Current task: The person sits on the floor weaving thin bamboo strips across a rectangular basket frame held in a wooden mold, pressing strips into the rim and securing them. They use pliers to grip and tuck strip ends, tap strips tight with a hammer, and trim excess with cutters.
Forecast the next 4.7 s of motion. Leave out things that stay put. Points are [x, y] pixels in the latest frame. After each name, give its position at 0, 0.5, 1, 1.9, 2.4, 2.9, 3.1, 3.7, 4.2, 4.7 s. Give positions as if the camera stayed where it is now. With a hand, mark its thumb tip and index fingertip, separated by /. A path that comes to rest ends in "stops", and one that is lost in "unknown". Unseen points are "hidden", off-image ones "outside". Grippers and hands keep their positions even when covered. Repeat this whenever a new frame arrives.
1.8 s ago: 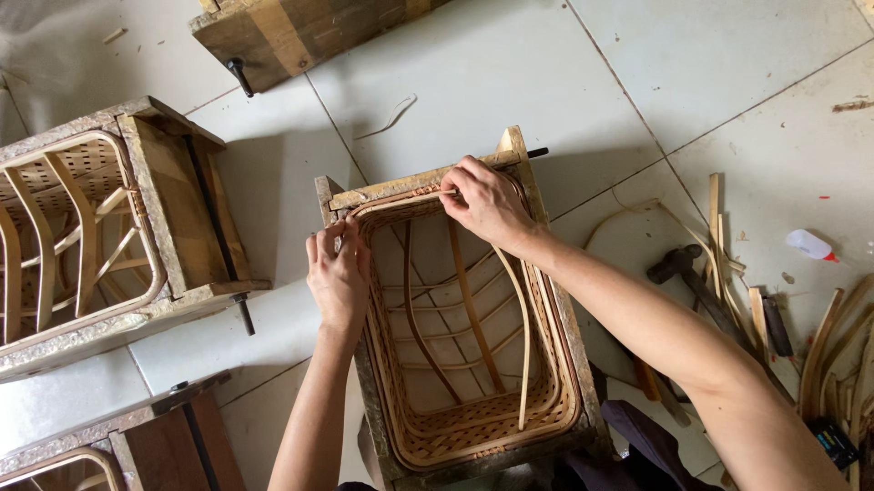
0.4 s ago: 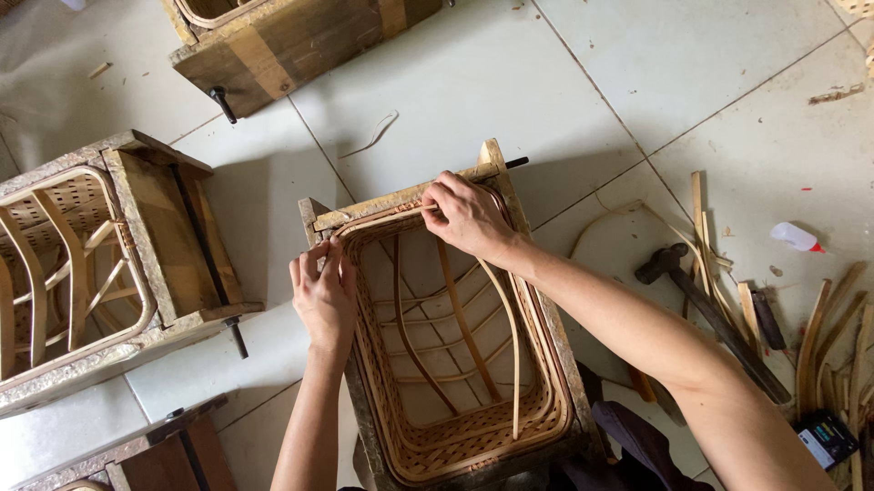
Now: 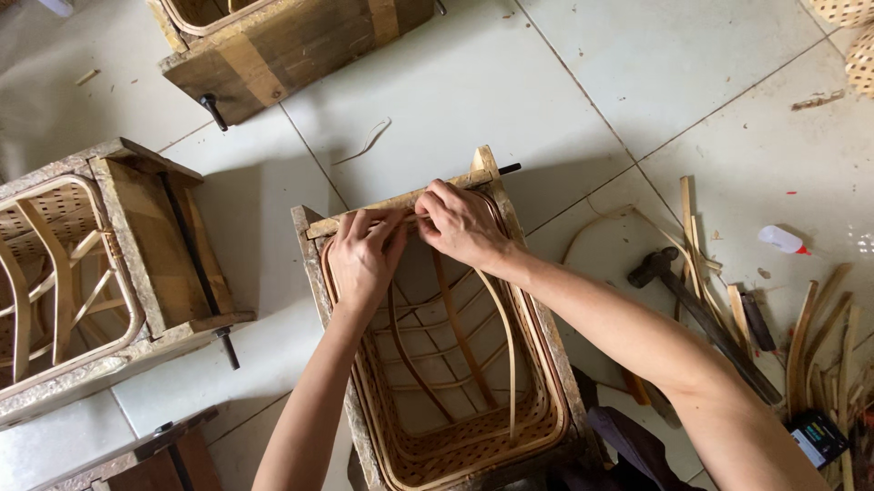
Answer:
orange-handled cutters: [635, 385] [637, 380] [639, 377] [523, 327] [447, 292] [433, 281] [431, 282] [436, 273] [438, 273] [513, 205]
bamboo rim strip bent into a loop: [369, 389] [377, 364] [365, 353] [371, 372] stops
right hand: [426, 220]/[428, 214] [413, 213]/[412, 200] [611, 348]/[637, 296] [508, 356]/[495, 330] [437, 318]/[446, 302] [424, 293]/[450, 267] [421, 294]/[442, 272] [415, 277]/[423, 270] [418, 278]/[446, 302] [479, 204]/[480, 214]

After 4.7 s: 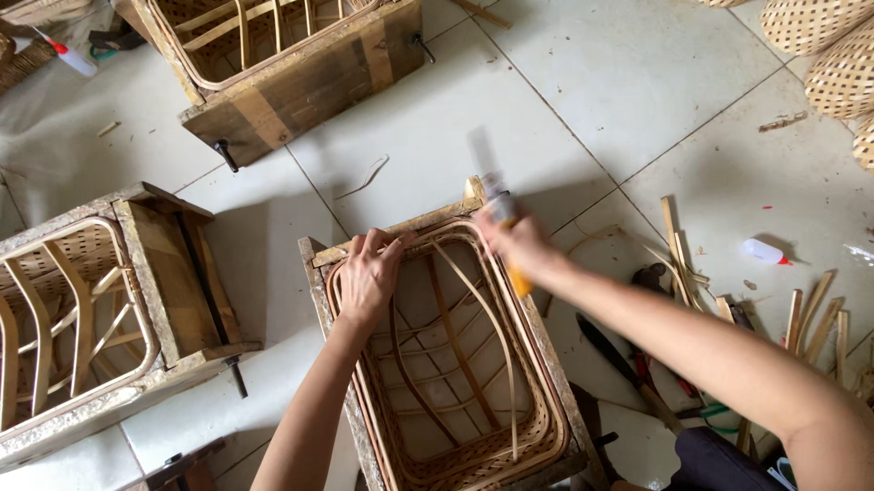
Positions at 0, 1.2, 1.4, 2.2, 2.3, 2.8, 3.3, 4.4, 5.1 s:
orange-handled cutters: [504, 218] [581, 267] stops
bamboo rim strip bent into a loop: [369, 389] [366, 406] [366, 407] [363, 396] [363, 394] [366, 391] [367, 394] [370, 388] [372, 385]
short bamboo strip offcut: [503, 338] [497, 347] [512, 327] [571, 281] stops
left hand: [393, 246]/[408, 231] [403, 248]/[407, 245] [401, 251]/[403, 248] [404, 254]/[409, 242] [407, 266]/[411, 249] [412, 270]/[410, 253] [412, 270]/[412, 260] stops
right hand: [471, 219]/[473, 229] [444, 285]/[443, 275] [458, 237]/[462, 253] [426, 241]/[423, 240] [428, 241]/[425, 241] [438, 253]/[431, 254] [441, 253]/[433, 255] [437, 250]/[433, 248] [433, 243]/[432, 247]

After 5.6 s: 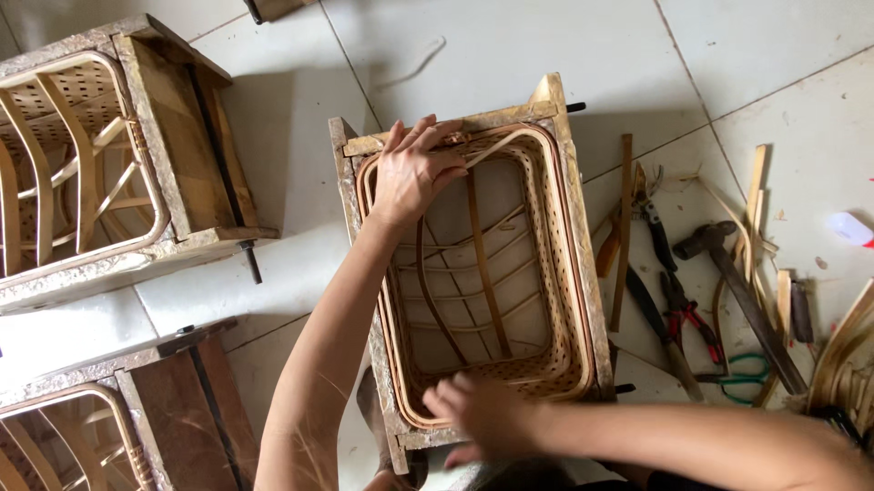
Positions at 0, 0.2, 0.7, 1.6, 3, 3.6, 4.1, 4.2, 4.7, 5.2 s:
hammer: [743, 293] [743, 293] [743, 293] [748, 338] [523, 428] [515, 440] [748, 407] [737, 416] [787, 320] [683, 234]
right hand: [443, 458]/[425, 393] [431, 439]/[426, 412] [680, 288]/[663, 263] [682, 319]/[690, 332] [489, 416]/[459, 384] [481, 432]/[457, 383] [663, 392]/[581, 357] [653, 404]/[579, 367] [686, 253]/[693, 216] [675, 206]/[701, 183]

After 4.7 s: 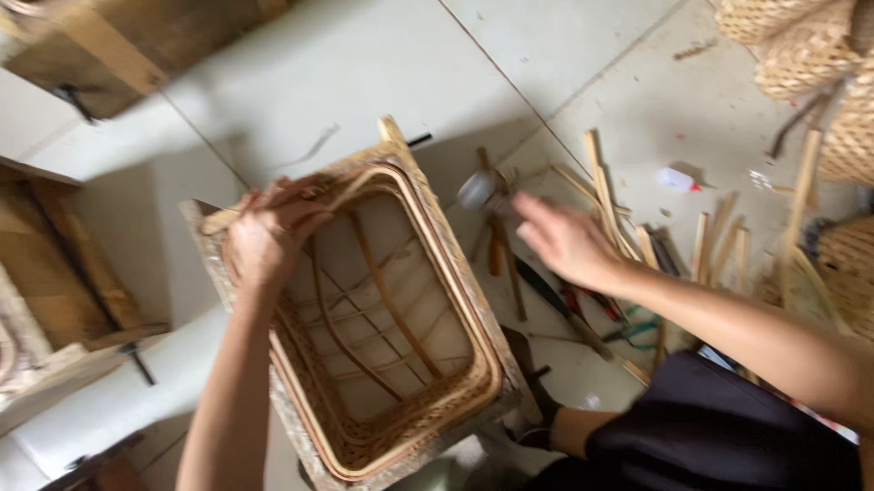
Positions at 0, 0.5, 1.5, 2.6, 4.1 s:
hammer: [580, 252] [540, 212] [531, 216] stops
bamboo rim strip bent into a loop: [284, 361] [290, 353] [292, 338] [287, 350] [291, 354]
left hand: [326, 218]/[318, 208] [330, 209]/[321, 201] [329, 207]/[320, 198] [311, 176]/[306, 170] [330, 213]/[324, 199]
right hand: [518, 224]/[511, 194] [532, 191]/[544, 167] [284, 347]/[310, 353] [323, 204]/[322, 186] [355, 195]/[347, 190]

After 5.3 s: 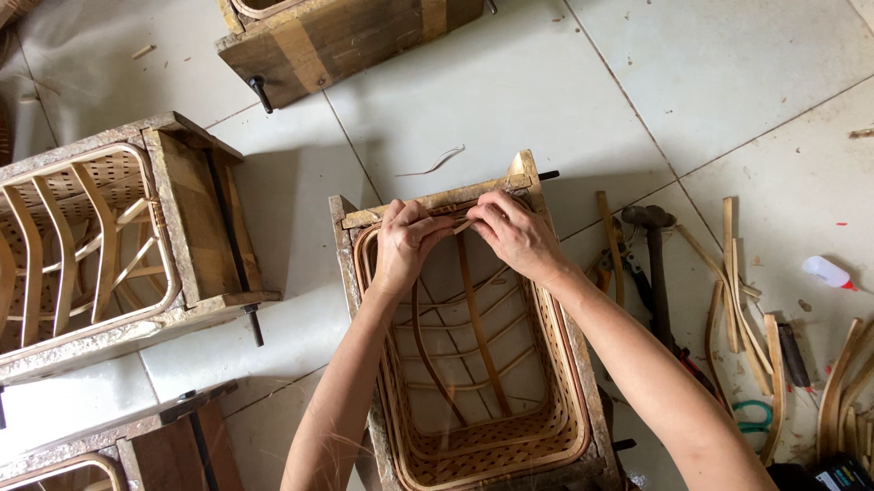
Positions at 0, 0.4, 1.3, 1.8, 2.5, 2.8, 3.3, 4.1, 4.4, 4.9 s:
hammer: [658, 284] [658, 284] [658, 284] [658, 284] [658, 284] [658, 284] [658, 284] [718, 295] [763, 393] [699, 453]
right hand: [474, 227]/[476, 217] [473, 225]/[472, 220] [485, 228]/[468, 222] [486, 224]/[472, 218] [374, 359]/[400, 362] [378, 359]/[401, 366] [532, 245]/[522, 260] [648, 239]/[653, 241] [614, 392]/[600, 386] [609, 436]/[581, 406]

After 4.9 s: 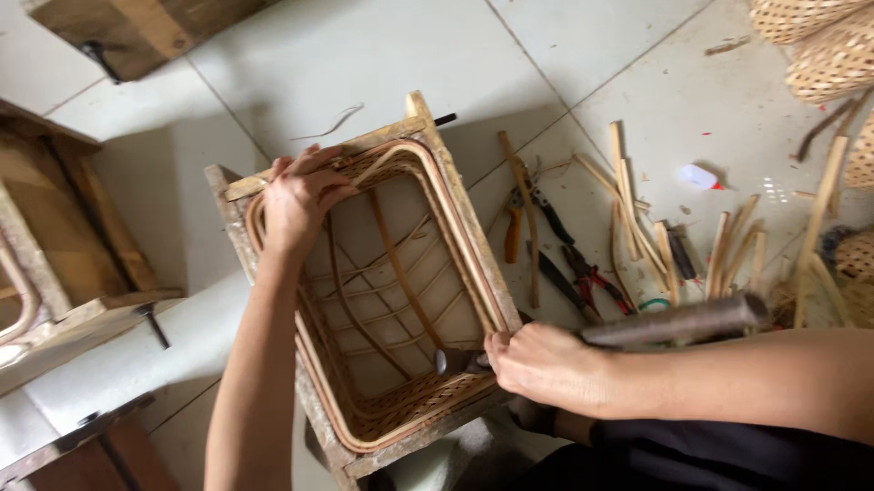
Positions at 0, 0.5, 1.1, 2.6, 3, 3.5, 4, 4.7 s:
hammer: [594, 337] [476, 410] [571, 226] [546, 210] stops
bamboo rim strip bent into a loop: [306, 334] [317, 333] [304, 329] [309, 319] [314, 313] [309, 332] stops
right hand: [525, 345]/[500, 325] [429, 410]/[393, 386] [512, 184]/[514, 134] [299, 315]/[333, 315] [300, 313]/[311, 326] [372, 245]/[361, 266] [462, 225]/[439, 207] [457, 227]/[437, 211]

